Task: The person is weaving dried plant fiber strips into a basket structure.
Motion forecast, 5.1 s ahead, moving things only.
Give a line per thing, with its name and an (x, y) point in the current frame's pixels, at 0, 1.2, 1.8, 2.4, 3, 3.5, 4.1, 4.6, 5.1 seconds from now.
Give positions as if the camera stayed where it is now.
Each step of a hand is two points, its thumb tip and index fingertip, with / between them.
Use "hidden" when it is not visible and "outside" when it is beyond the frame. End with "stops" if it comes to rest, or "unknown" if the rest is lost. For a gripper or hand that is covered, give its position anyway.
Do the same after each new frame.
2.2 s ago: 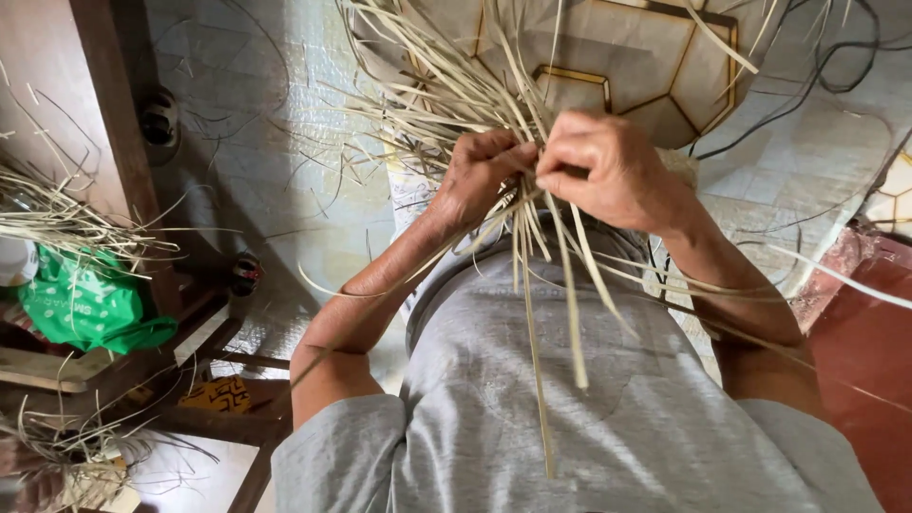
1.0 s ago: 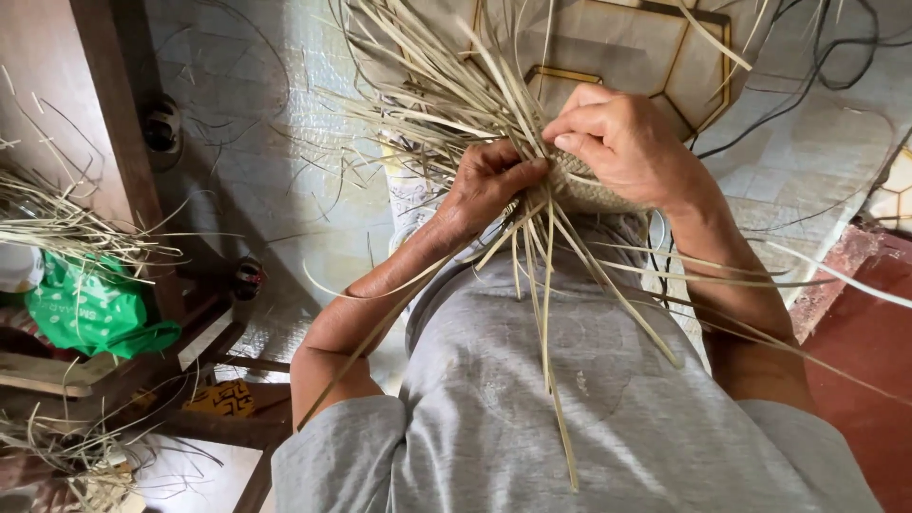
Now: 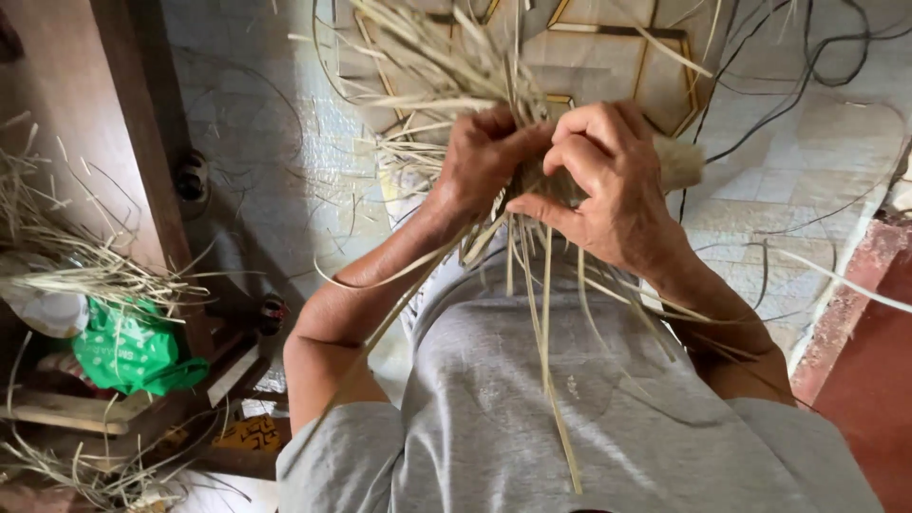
partly woven fiber basket: (577, 154) (650, 84) (671, 74) (614, 82) (606, 88) (597, 80) (599, 85) (601, 95) (590, 94)
left hand: (563, 133)/(542, 153) (600, 69)/(572, 114) (461, 270)/(456, 277) (558, 114)/(553, 116) (553, 118)/(563, 108) (554, 121)/(546, 112) (544, 122)/(538, 119) (539, 138)/(538, 141) (526, 151)/(528, 152)
right hand: (510, 196)/(549, 171) (561, 142)/(570, 144) (595, 110)/(600, 129) (547, 147)/(551, 152) (579, 116)/(583, 123) (565, 103)/(545, 99) (558, 211)/(553, 206) (566, 131)/(579, 101) (565, 128)/(577, 89)

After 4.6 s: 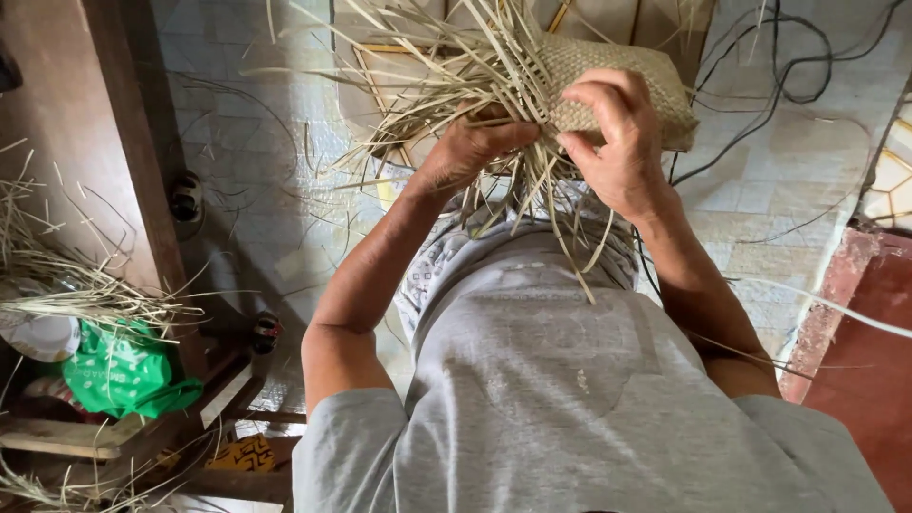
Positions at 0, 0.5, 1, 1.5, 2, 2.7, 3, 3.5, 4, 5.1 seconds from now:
left hand: (532, 132)/(531, 137) (520, 146)/(522, 146) (528, 144)/(530, 140) (529, 137)/(531, 130) (525, 138)/(536, 127) (529, 134)/(534, 136) (524, 135)/(532, 135) (528, 144)/(532, 131) (537, 147)/(536, 144) (538, 139)/(536, 142)
right hand: (556, 126)/(567, 94) (555, 124)/(564, 85) (538, 133)/(529, 117) (525, 119)/(520, 118) (529, 137)/(529, 146) (553, 127)/(537, 124) (552, 134)/(545, 124) (538, 130)/(534, 137) (510, 96)/(509, 103) (544, 133)/(546, 139)

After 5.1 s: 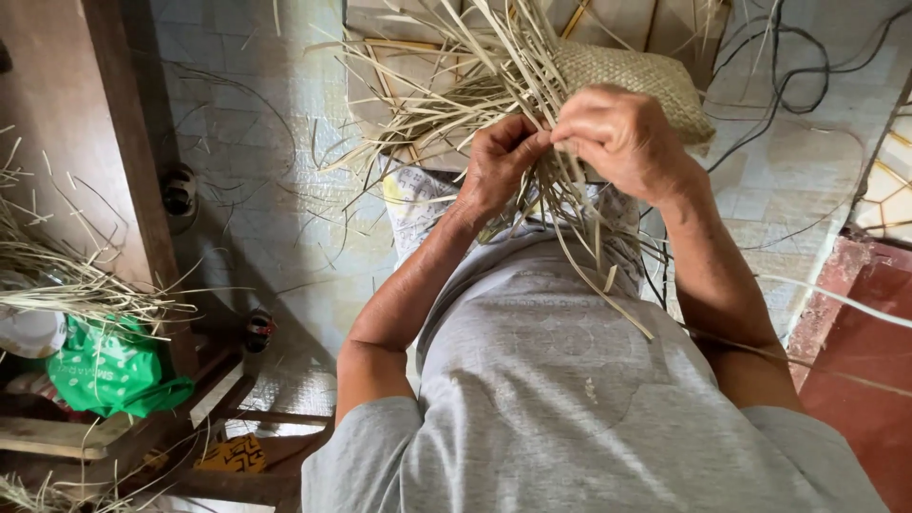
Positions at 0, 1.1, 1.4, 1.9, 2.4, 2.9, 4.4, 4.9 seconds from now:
partly woven fiber basket: (598, 91) (596, 93) (596, 91) (594, 91) (589, 94) (582, 96) (583, 105) (581, 104)
left hand: (551, 141)/(548, 144) (538, 132)/(541, 144) (541, 142)/(543, 142) (547, 138)/(550, 144) (551, 155)/(554, 147) (545, 156)/(547, 155) (547, 153)/(548, 147) (552, 159)/(536, 152)
right hand: (557, 135)/(559, 142) (555, 116)/(559, 112) (558, 160)/(560, 153) (574, 129)/(572, 131) (572, 141)/(568, 126) (572, 146)/(549, 116) (540, 134)/(537, 120) (572, 173)/(559, 172)

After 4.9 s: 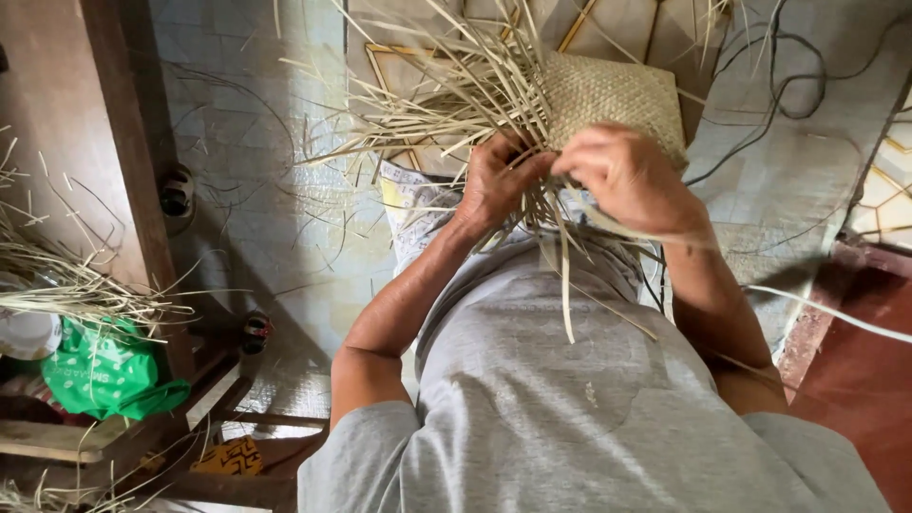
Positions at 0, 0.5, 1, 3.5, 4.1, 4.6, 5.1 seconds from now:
partly woven fiber basket: (584, 107) (582, 102) (585, 99) (588, 68) stops
single dried fiber strip: hidden hidden hidden hidden (503, 128) (476, 141) (516, 125)
left hand: (554, 162)/(539, 154) (552, 150)/(535, 150) (540, 140)/(532, 157) (503, 144)/(488, 144) (386, 93)/(392, 103) (221, 138)/(236, 133) (458, 160)/(461, 137)
right hand: (573, 176)/(561, 175) (563, 141)/(545, 131) (550, 147)/(567, 142) unknown

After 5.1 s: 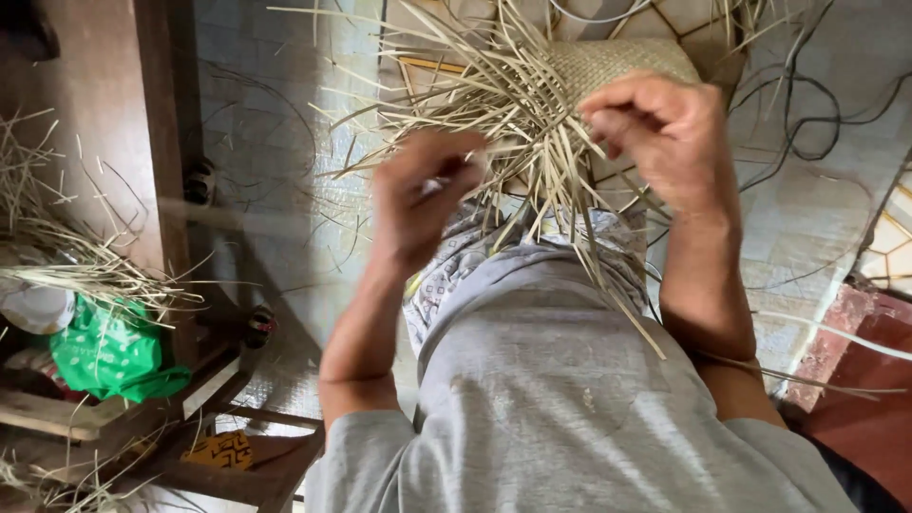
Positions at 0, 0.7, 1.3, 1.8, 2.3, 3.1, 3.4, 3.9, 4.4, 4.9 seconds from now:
single dried fiber strip: (520, 140) (542, 162) (541, 166) (501, 156) (548, 141) (569, 145) (530, 138) (504, 142) (513, 146) (553, 141)
left hand: (464, 170)/(468, 148) (531, 170)/(535, 167) (529, 166)/(532, 160) (360, 175)/(364, 168) (535, 160)/(526, 133) (503, 203)/(511, 187) (493, 166)/(500, 162) (460, 162)/(456, 168) (471, 166)/(465, 176) (520, 173)/(513, 183)
right hand: (601, 120)/(596, 105) (551, 155)/(549, 152) (548, 163)/(553, 168) (667, 141)/(667, 139) (569, 137)/(579, 150) (617, 100)/(616, 105) (567, 116)/(564, 113) (552, 141)/(546, 133) (554, 133)/(564, 135) (568, 122)/(568, 127)

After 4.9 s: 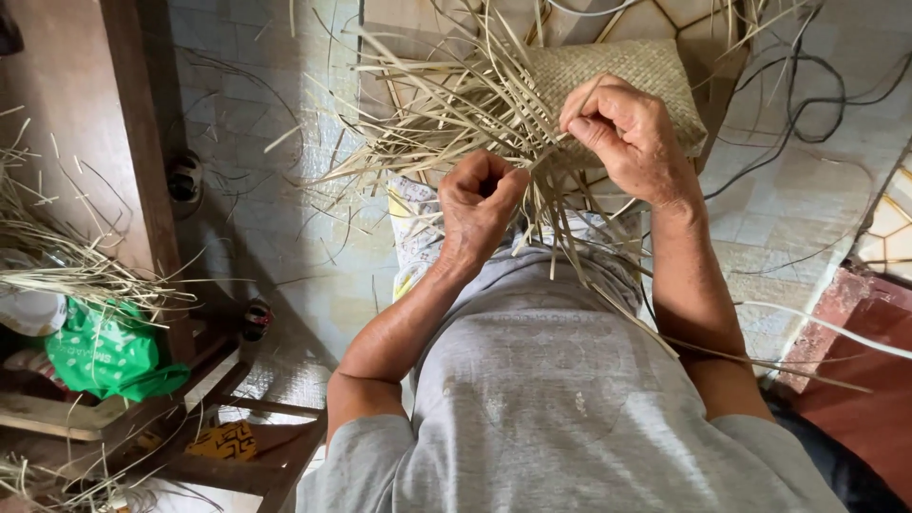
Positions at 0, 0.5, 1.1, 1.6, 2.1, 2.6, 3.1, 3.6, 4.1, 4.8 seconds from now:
partly woven fiber basket: (587, 100) (599, 91) (604, 89) (593, 94) (580, 102) (578, 101) (575, 103) (567, 106) (570, 101) (606, 99)
left hand: (518, 178)/(511, 189) (518, 171)/(515, 179) (533, 167)/(526, 171) (527, 167)/(521, 163) (522, 171)/(528, 162) (524, 178)/(526, 167) (531, 191)/(533, 186) (525, 187)/(531, 179) (521, 178)/(526, 169) (541, 176)/(549, 162)
right hand: (569, 126)/(570, 131) (562, 130)/(566, 137) (560, 131)/(563, 142) (552, 142)/(544, 136) (552, 137)/(544, 149) (550, 139)/(543, 149) (553, 134)/(545, 134) (537, 141)/(533, 140) (529, 136)/(536, 133) (599, 87)/(594, 89)

